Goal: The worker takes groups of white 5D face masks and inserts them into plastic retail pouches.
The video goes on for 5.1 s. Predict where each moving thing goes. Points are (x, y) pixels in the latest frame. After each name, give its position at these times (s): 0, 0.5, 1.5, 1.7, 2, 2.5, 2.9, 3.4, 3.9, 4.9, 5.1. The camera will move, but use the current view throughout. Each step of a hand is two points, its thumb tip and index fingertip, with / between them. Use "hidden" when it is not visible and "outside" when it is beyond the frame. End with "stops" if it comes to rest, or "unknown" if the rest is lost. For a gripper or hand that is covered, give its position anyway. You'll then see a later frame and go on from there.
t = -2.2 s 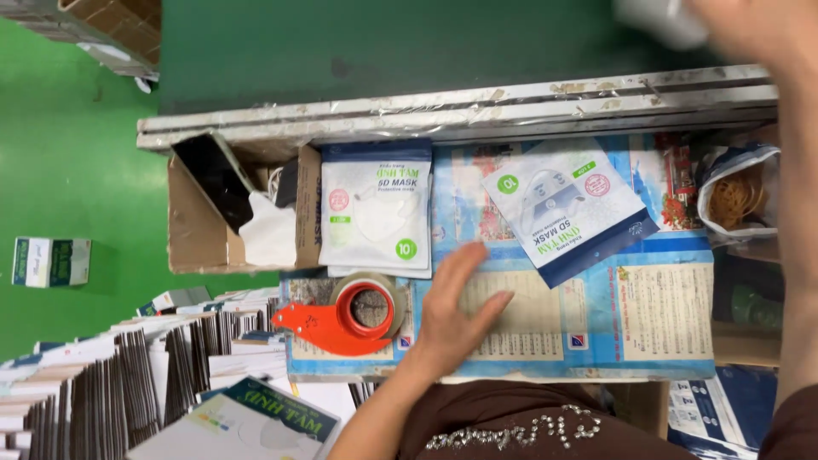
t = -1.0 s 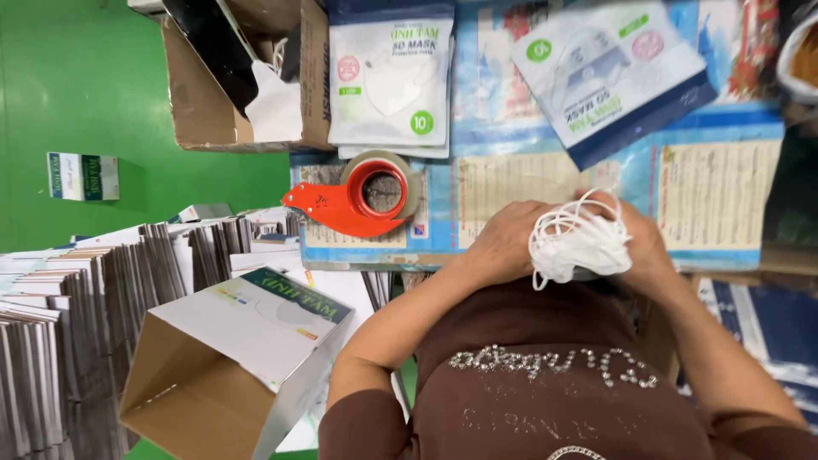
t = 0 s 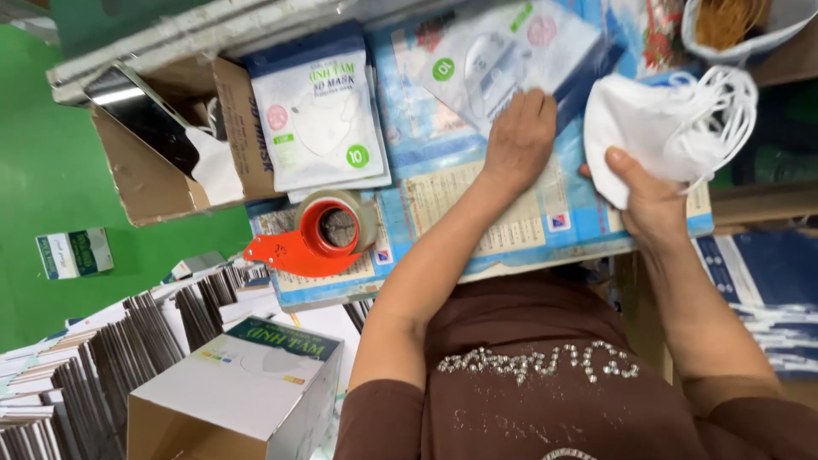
bunch of white face masks: (662, 130) (632, 164) hidden hidden hidden hidden hidden hidden hidden hidden hidden
white and navy mask pouch: (518, 66) (510, 104) (584, 251) (559, 260) (555, 268) (522, 243) (447, 158) (325, 116) (335, 114) stops
bundle of empty mask pouches: hidden hidden hidden hidden hidden hidden hidden hidden (731, 274) (697, 265) (699, 259)
left hand: (545, 123)/(548, 115) (545, 173)/(542, 167) (579, 253)/(573, 211) (562, 250)/(570, 228) (575, 267)/(569, 253) (493, 223)/(492, 213) (389, 169)/(333, 135) (300, 125)/(284, 108) (312, 115)/(292, 97) (398, 122)/(377, 98) (398, 124)/(377, 102)
right hand: (609, 155)/(623, 120) (573, 183)/(573, 154) (597, 242)/(596, 234) (596, 236)/(595, 226) (585, 252)/(589, 242) (581, 252)/(584, 232) (512, 108)/(502, 121) (444, 160)/(446, 116) (769, 269)/(774, 268) (708, 278)/(716, 290) (720, 276)/(719, 281)

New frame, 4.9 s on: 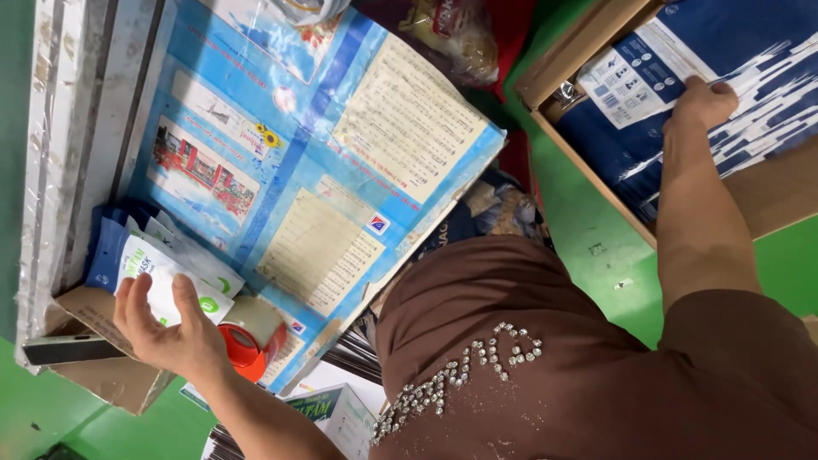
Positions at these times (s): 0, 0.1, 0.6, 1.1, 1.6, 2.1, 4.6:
bundle of empty mask pouches: (671, 70) (668, 63) (693, 71) (544, 135) (314, 234) (318, 269) (265, 97)
left hand: (179, 278)/(146, 278) (183, 277)/(152, 277) (191, 278)/(159, 276) (269, 305)/(249, 249) (252, 286)/(270, 247) (261, 343)/(268, 312) (220, 216)/(150, 211)
right hand: (691, 80)/(713, 82) (703, 67)/(708, 73) (751, 21)/(772, 14) unknown

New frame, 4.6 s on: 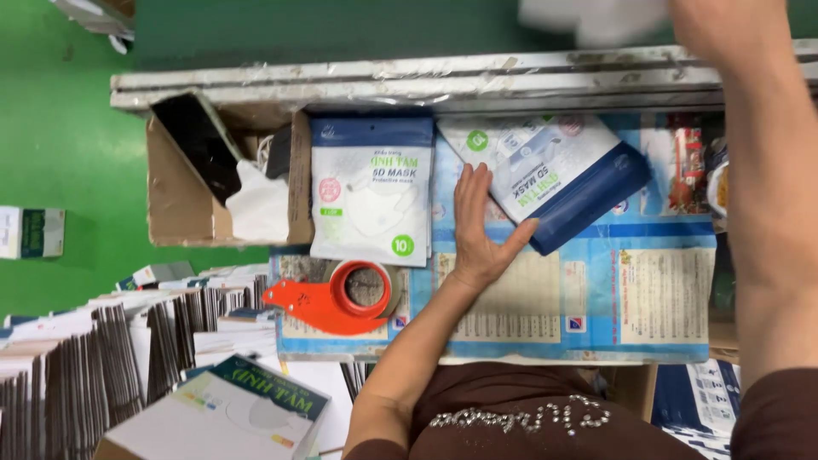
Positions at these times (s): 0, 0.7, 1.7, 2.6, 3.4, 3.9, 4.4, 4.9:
bunch of white face masks: hidden (684, 349) (663, 238) (639, 278) (634, 299) hidden hidden hidden
white and navy mask pouch: (547, 174) (547, 174) (548, 173) (567, 201) (545, 228) (559, 296) (583, 359) (590, 357)
left hand: (531, 223)/(485, 170) (495, 355)/(505, 264) (565, 187)/(565, 176) (568, 243)/(564, 227) (571, 285)/(566, 277) (609, 369)/(604, 349) (599, 357)/(606, 310) (599, 351)/(591, 336)

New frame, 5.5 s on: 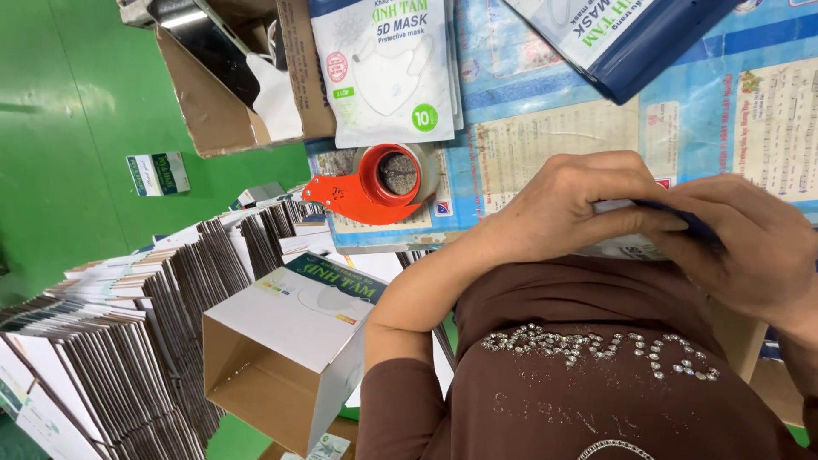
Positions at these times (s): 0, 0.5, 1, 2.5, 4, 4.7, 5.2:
white and navy mask pouch: (639, 227) (622, 226) (637, 195) (368, 42) stops
bunch of white face masks: hidden hidden hidden outside (636, 220) (807, 43) outside
white and navy mask pouch: (616, 32) (616, 32) (616, 32) (616, 32) (616, 32) outside outside
left hand: (658, 225)/(675, 202) (632, 205)/(629, 196) (569, 198)/(569, 160) (481, 104)/(424, 39) (598, 216)/(615, 192) (648, 1)/outside (638, 23)/outside
right hand: (652, 235)/(668, 194) (653, 241)/(672, 228) (741, 191)/(738, 187) outside (624, 201)/(613, 143) (721, 61)/(725, 27) (700, 39)/outside

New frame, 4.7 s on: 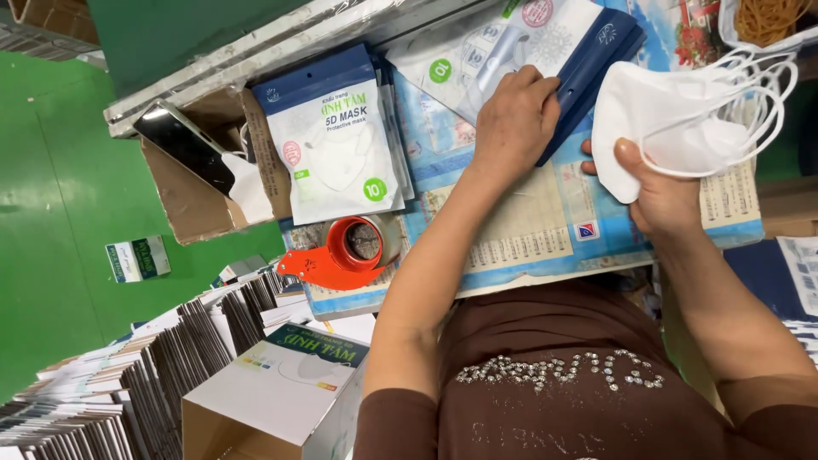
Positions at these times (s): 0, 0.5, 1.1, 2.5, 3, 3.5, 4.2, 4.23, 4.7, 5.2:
bunch of white face masks: (677, 125) (658, 89) (663, 238) hidden hidden hidden hidden hidden hidden hidden
white and navy mask pouch: (521, 57) (495, 70) (519, 173) (587, 269) (536, 249) (354, 158) hidden hidden hidden hidden
stack of filled mask pouches: hidden hidden hidden hidden hidden hidden (342, 169) (357, 175) (549, 230) (287, 396)
left hand: (552, 97)/(553, 82) (546, 115)/(549, 98) (575, 235)/(552, 200) (573, 263)/(563, 260) (504, 231)/(493, 221) (312, 141)/(255, 124) (307, 169)/(254, 156) (316, 182)/(261, 159) (536, 300)/(456, 238) (240, 450)/(222, 429)
right hand: (617, 141)/(616, 112) (595, 127)/(597, 95) (592, 198)/(608, 164) (584, 260)/(587, 256) (612, 276)/(608, 255) (433, 101)/(418, 100) (357, 190)/(364, 123) (386, 199)/(392, 145) (562, 259)/(555, 215) (502, 277)/(438, 229)

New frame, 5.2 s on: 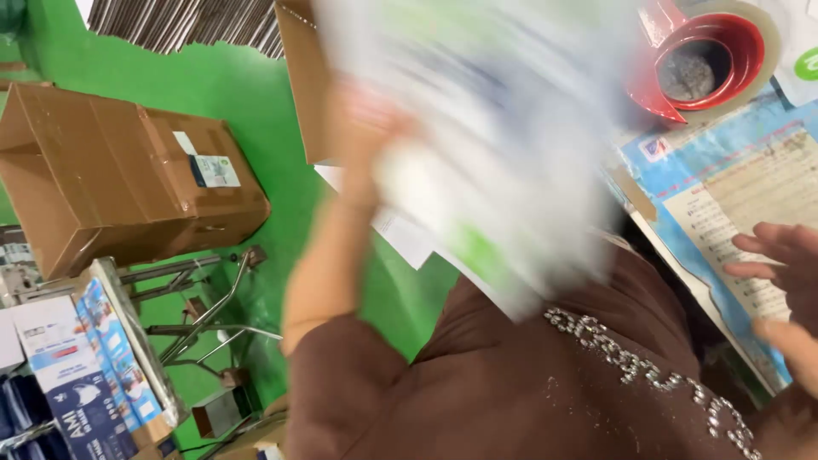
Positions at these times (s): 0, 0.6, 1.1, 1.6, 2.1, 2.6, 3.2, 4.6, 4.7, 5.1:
stack of filled mask pouches: (479, 141) (336, 65) (346, 120) (370, 129) stops
bunch of white face masks: hidden hidden hidden hidden outside outside (804, 412) outside outside outside
left hand: (418, 123)/(406, 79) (351, 71)/(347, 74) (364, 81)/(321, 36) (503, 138)/(504, 112) (817, 333)/outside outside (766, 372)/(812, 376) outside outside outside
right hand: (742, 334)/(788, 240) (685, 276)/(703, 246) unknown

